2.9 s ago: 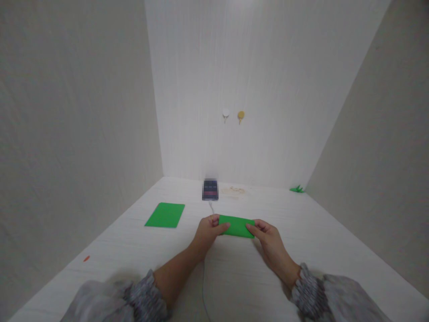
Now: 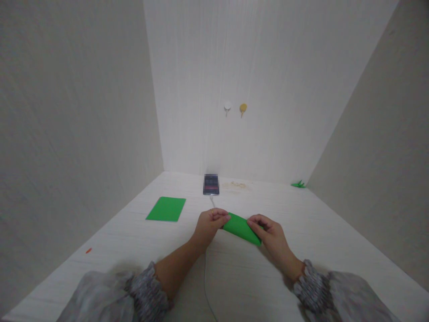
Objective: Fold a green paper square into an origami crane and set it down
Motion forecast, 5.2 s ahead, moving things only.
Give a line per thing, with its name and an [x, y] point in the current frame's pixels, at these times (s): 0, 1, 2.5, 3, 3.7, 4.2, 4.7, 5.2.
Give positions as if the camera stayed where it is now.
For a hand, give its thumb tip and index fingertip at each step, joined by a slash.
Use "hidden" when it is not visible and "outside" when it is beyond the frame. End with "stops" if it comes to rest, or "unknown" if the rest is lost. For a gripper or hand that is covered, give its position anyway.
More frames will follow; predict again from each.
folded green paper: [241, 228] [243, 230] [241, 247] stops
left hand: [231, 217]/[229, 216] [234, 226]/[233, 224] [231, 242]/[238, 239] [234, 247]/[240, 241] [233, 248]/[240, 241] [233, 246]/[239, 239] [234, 249]/[237, 247] [233, 250]/[236, 252]
right hand: [249, 221]/[248, 225] [248, 227]/[245, 229] [248, 255]/[245, 261] [247, 255]/[246, 264] [248, 259]/[246, 268] [248, 259]/[245, 266] [246, 259]/[242, 264] [248, 262]/[241, 260]

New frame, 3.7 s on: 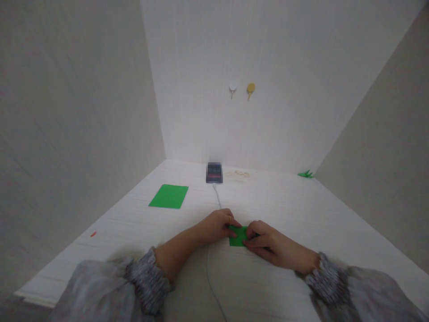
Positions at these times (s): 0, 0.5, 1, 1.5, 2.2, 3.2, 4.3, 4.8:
left hand: [236, 237]/[243, 230] [236, 234]/[242, 228] [237, 237]/[240, 236] [236, 238]/[238, 241] [236, 238]/[237, 240] [233, 239]/[234, 238] [242, 240]/[243, 238] [236, 228]/[236, 229]
right hand: [252, 249]/[249, 257] [251, 249]/[247, 255] [250, 249]/[245, 253] [251, 251]/[244, 249] [252, 250]/[243, 250] [259, 251]/[248, 243] [256, 246]/[244, 236] [257, 245]/[245, 235]

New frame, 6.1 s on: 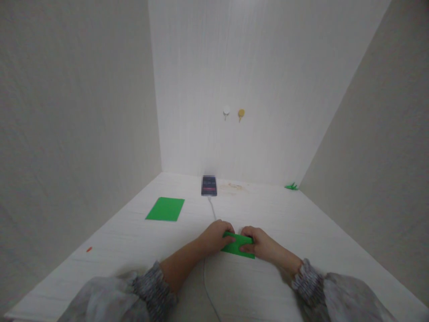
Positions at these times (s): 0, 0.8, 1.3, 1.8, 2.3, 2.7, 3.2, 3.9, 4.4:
folded green paper: [238, 244] [233, 234] [244, 224] [240, 228] [240, 225] [240, 230] [242, 228] [245, 228] [246, 227]
left hand: [234, 240]/[235, 235] [229, 227]/[228, 228] [233, 222]/[233, 226] [232, 218]/[233, 219] [234, 220]/[233, 220] [233, 220]/[233, 224] [237, 221]/[239, 227] [239, 229]/[236, 223] [239, 225]/[237, 224]
right hand: [242, 248]/[242, 244] [257, 223]/[256, 230] [244, 220]/[241, 221] [242, 224]/[241, 225] [240, 225]/[236, 219] [244, 227]/[238, 222] [247, 226]/[238, 220] [247, 221]/[245, 226] [249, 221]/[247, 226]

